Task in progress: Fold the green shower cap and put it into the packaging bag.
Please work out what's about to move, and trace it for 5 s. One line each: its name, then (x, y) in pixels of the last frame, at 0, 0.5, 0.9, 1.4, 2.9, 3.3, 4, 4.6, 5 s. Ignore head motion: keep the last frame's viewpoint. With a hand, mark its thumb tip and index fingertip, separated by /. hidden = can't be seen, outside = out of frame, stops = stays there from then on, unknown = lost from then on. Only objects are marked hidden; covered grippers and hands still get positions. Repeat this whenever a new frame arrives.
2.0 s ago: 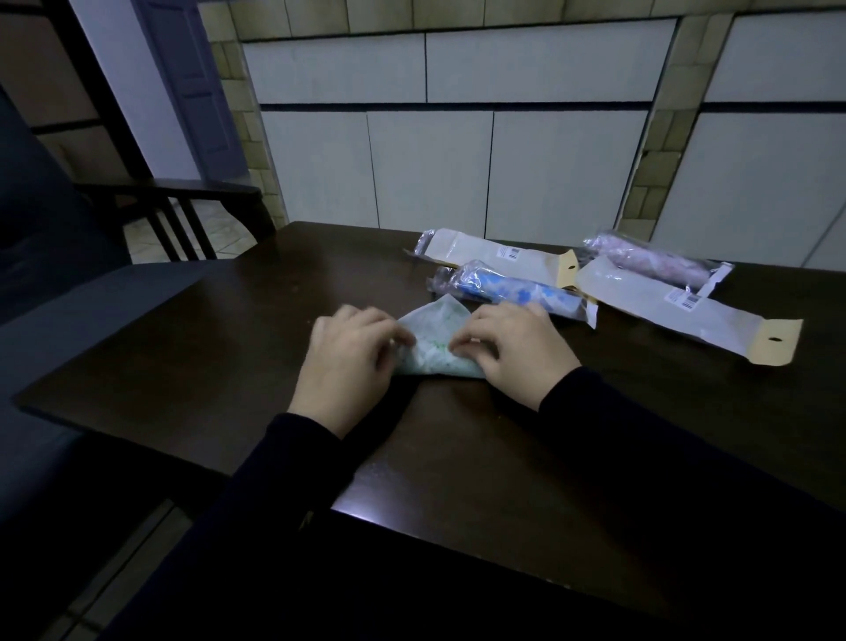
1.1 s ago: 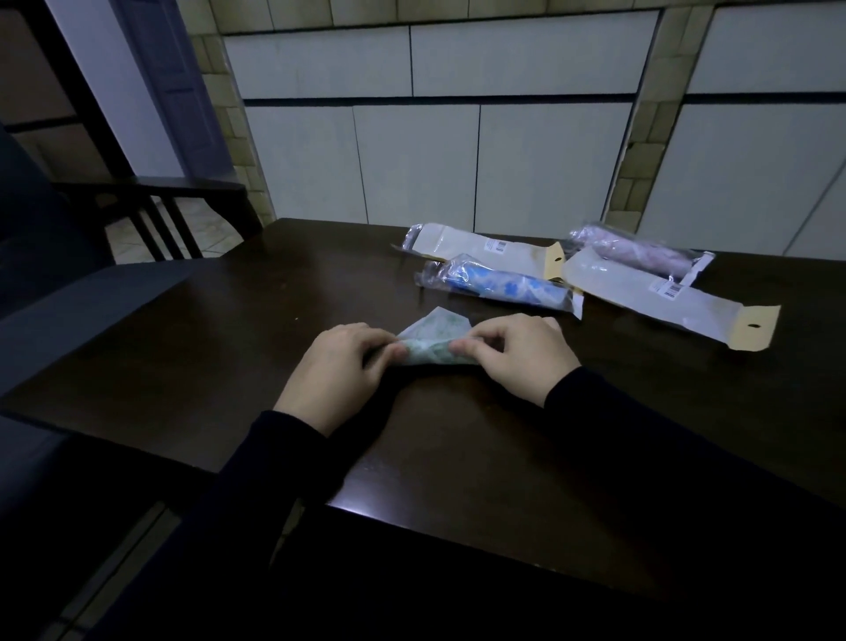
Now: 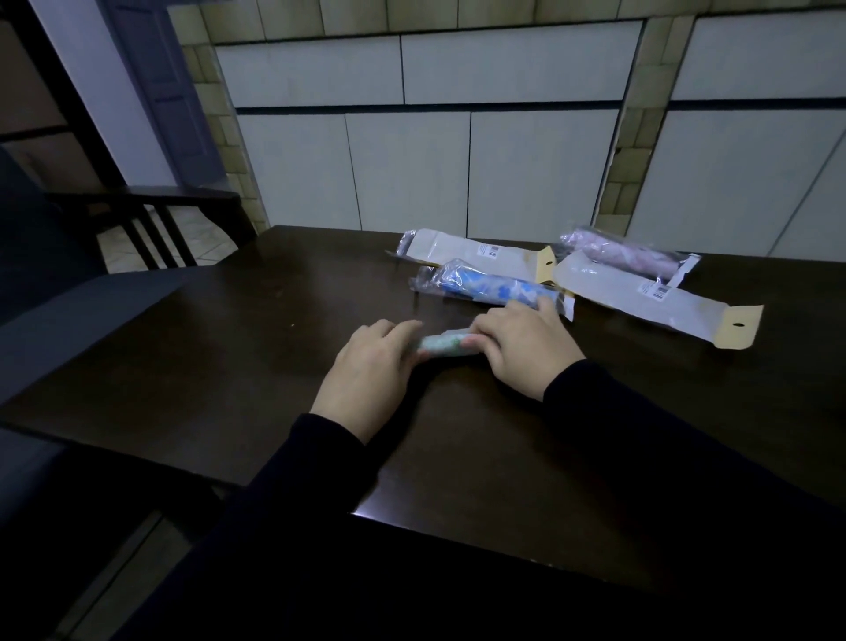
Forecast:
green shower cap: (446, 344) (457, 342) (468, 341) (617, 337) (621, 334) (546, 318) (508, 302) (444, 374) (445, 353)
yellow-flowered packaging bag: hidden hidden hidden outside outside (758, 379) (579, 402) (615, 411) (613, 387)
left hand: (425, 346)/(421, 331) (435, 319)/(442, 316) (465, 348)/(452, 339) (624, 343)/(607, 339) (629, 337)/(619, 328) (554, 323)/(541, 311) (513, 310)/(507, 313) (475, 366)/(464, 377) (483, 344)/(477, 351)
right hand: (463, 325)/(466, 332) (468, 331)/(471, 325) (478, 330)/(477, 321) (696, 310)/(687, 310) (744, 383)/(723, 371) (685, 304)/(629, 279) (556, 398)/(527, 378) (512, 386)/(506, 354) (519, 352)/(521, 352)

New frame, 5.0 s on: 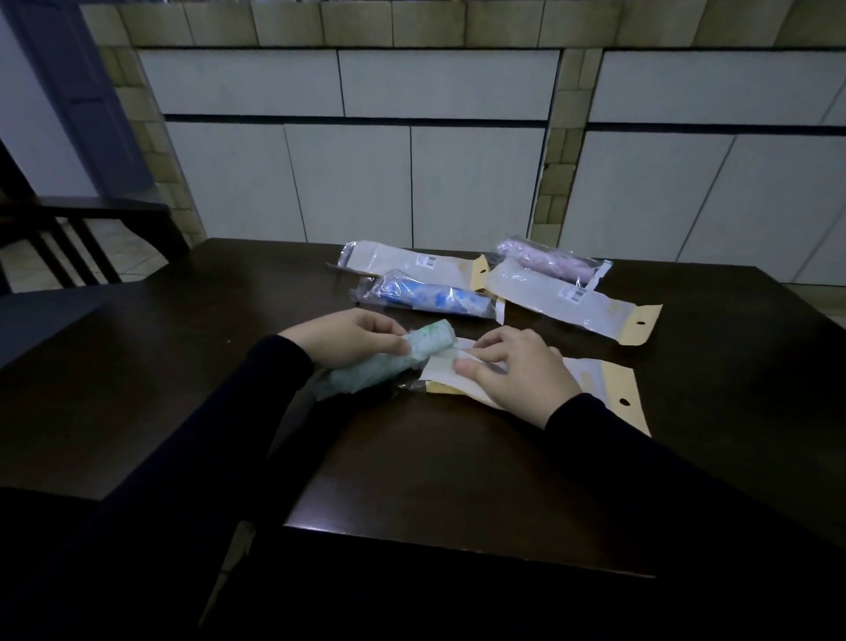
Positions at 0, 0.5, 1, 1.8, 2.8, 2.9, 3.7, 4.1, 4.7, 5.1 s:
green shower cap: (383, 361) (385, 352) (408, 353) (431, 341) hidden hidden hidden hidden hidden hidden
yellow-flowered packaging bag: (529, 383) (524, 364) (532, 368) (537, 369) (536, 373) (529, 372) (510, 372) (517, 380) stops
left hand: (418, 350)/(415, 357) (410, 350)/(405, 351) (430, 351)/(433, 344) (434, 326)/(426, 333) (415, 372)/(431, 323) (425, 372)/(434, 309) (458, 403)/(461, 392) (483, 380)/(471, 397) (483, 392)/(472, 375) (527, 382)/(476, 354)
right hand: (454, 356)/(457, 356) (464, 337)/(459, 326) (454, 359)/(458, 337) (476, 344)/(471, 319) (482, 345)/(459, 330) (484, 343)/(461, 320) (501, 416)/(505, 414) (531, 392)/(535, 415) (551, 381)/(568, 408) (526, 362)/(561, 380)

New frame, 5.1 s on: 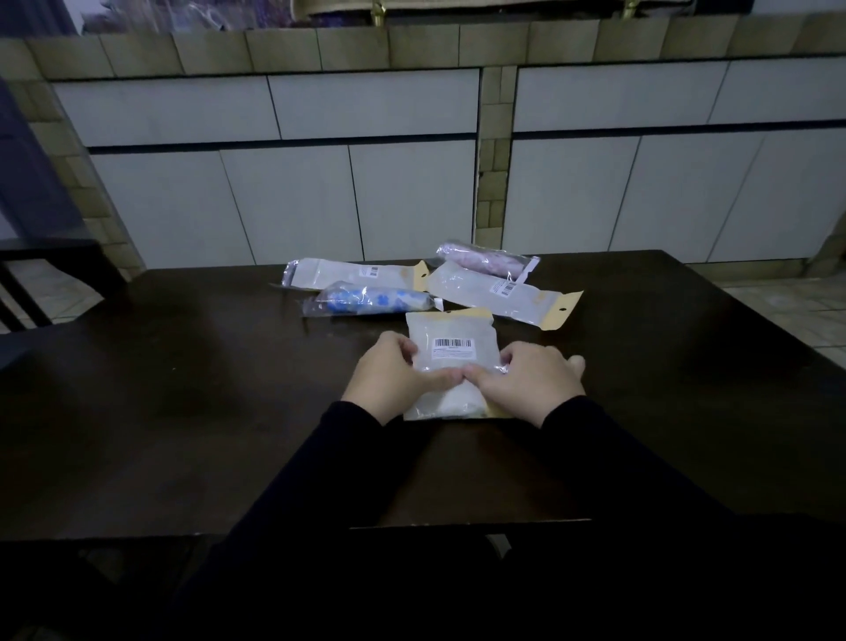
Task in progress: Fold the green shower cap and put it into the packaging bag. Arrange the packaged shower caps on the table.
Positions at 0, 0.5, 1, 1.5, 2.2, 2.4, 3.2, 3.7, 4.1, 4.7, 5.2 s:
green shower cap: hidden hidden (436, 273) (452, 295) (437, 351) (434, 351) (421, 373) stops
yellow-flowered packaging bag: (452, 363) (438, 332) (432, 275) (447, 293) (436, 348) (431, 351) (415, 366) stops
blue shower cap in clear packet: (371, 301) (371, 301) (371, 301) (371, 301) (326, 320) (314, 322) (348, 283) (369, 262) (375, 260) (403, 286) (393, 276)
left hand: (463, 370)/(417, 351) (440, 352)/(425, 333) (418, 289)/(420, 287) (396, 285)/(414, 296) (351, 319)/(346, 302) (336, 317)/(327, 300) (352, 263)/(358, 261) (376, 290)/(365, 246) (387, 284)/(387, 259) (401, 285)/(396, 300) (390, 273)/(385, 286)
right hand: (461, 353)/(497, 366) (458, 334)/(471, 342) (447, 300)/(446, 286) (458, 306)/(480, 275) (440, 346)/(465, 330) (432, 347)/(460, 338) (400, 289)/(395, 268) (406, 290)/(407, 258) (386, 259)/(386, 263) (408, 283)/(423, 294) (397, 266)/(419, 284)

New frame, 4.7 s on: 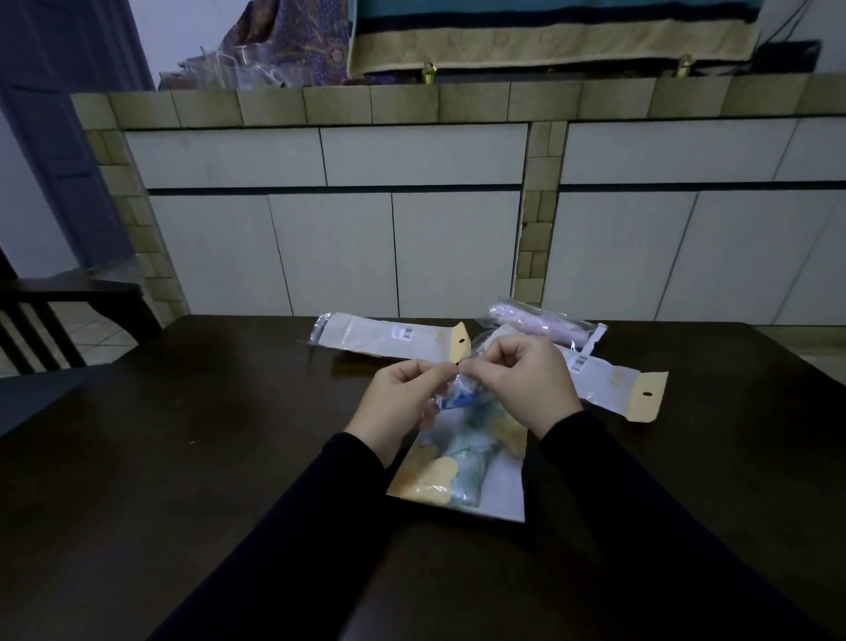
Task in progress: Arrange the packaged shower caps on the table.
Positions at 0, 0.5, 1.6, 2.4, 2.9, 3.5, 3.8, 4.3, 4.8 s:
blue shower cap in clear packet: (465, 381) (454, 368) (432, 322) (430, 364) (398, 445) (368, 438) stops
lavender shower cap in yellow-flowered bag: (389, 338) (389, 338) (389, 338) (389, 338) (389, 338) (389, 338) (378, 330) (374, 313) (386, 283)
left hand: (454, 364)/(448, 383) (443, 351)/(437, 367) (452, 365)/(434, 361) (412, 383)/(406, 369) (395, 437)/(383, 436) (351, 353)/(340, 371) (348, 340)/(330, 333) (355, 303)/(341, 303) (351, 265)/(344, 260)
right hand: (462, 362)/(483, 380) (453, 347)/(480, 371) (456, 354)/(465, 338) (445, 395)/(465, 369) (437, 445)/(437, 410) (408, 345)/(407, 346) (409, 321)/(405, 318) (400, 324)/(394, 312) (400, 261)/(407, 246)

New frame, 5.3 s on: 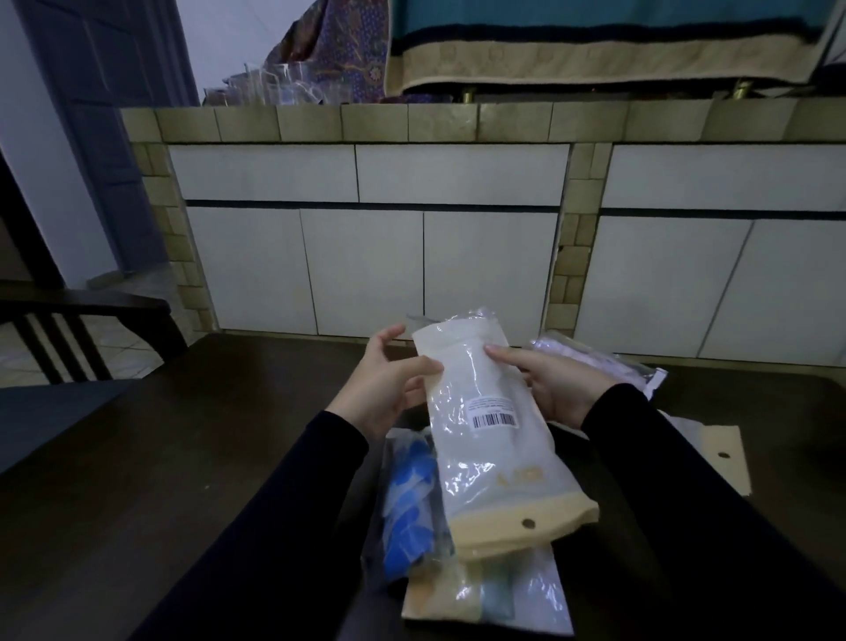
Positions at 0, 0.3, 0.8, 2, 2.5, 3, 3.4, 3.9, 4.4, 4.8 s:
lavender shower cap in yellow-flowered bag: (492, 434) (502, 467) (520, 496) (526, 503) (511, 456) (475, 344) (467, 377) (352, 429) (344, 450) (335, 441)
left hand: (438, 368)/(415, 327) (448, 387)/(448, 327) (489, 401)/(490, 382) (486, 406)/(488, 389) (475, 368)/(474, 362) (433, 359)/(447, 336) (441, 376)/(437, 358) (319, 416)/(338, 399) (363, 429)/(336, 418) (372, 401)/(354, 369)
right hand: (480, 357)/(475, 377) (483, 367)/(477, 375) (489, 382)/(471, 387) (542, 363)/(526, 381) (506, 356)/(493, 355) (548, 304)/(518, 334) (487, 389)/(486, 386) (401, 517)/(452, 464) (389, 494)/(439, 436) (404, 432)/(446, 399)

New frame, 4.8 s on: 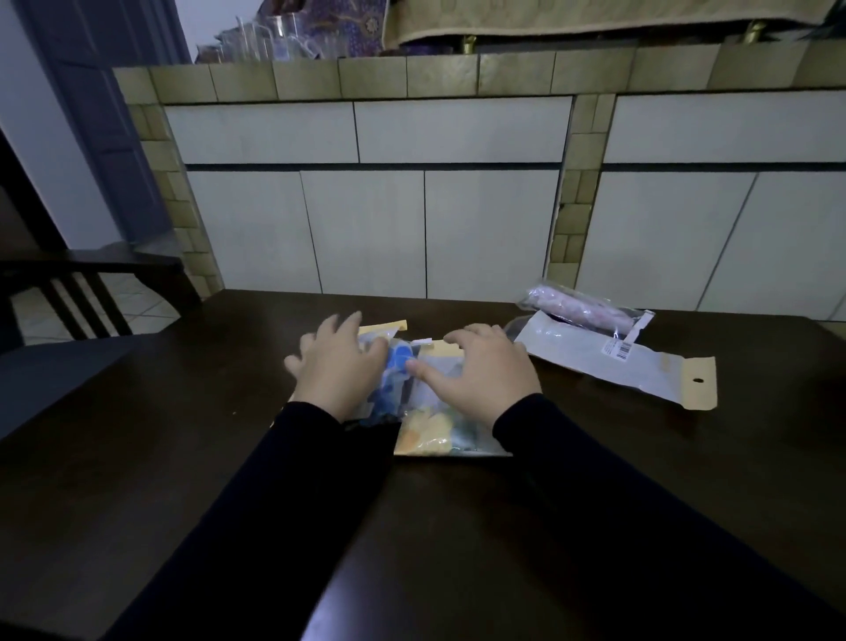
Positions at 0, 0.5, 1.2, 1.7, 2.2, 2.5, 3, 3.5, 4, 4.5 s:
pink shower cap in clear packet: (586, 309) (558, 290) (575, 257) (578, 320) (555, 350) (551, 351) (553, 362) (557, 375) (581, 344) (542, 290)
left hand: (379, 336)/(361, 311) (557, 292)/(528, 281) (540, 246)/(540, 242) (539, 262)/(533, 251) (533, 288)/(539, 287) (532, 302)/(493, 269) (514, 308)/(513, 302) (545, 315)/(530, 315) (543, 275)/(540, 270) (534, 322)/(542, 294)
right hand: (408, 360)/(446, 336) (558, 288)/(566, 290) (580, 242)/(593, 235) (563, 261)/(556, 295) (538, 281)/(520, 293) (540, 288)/(535, 282) (543, 300)/(551, 295) (569, 309)/(560, 302) (573, 265)/(566, 257) (556, 297)/(544, 305)

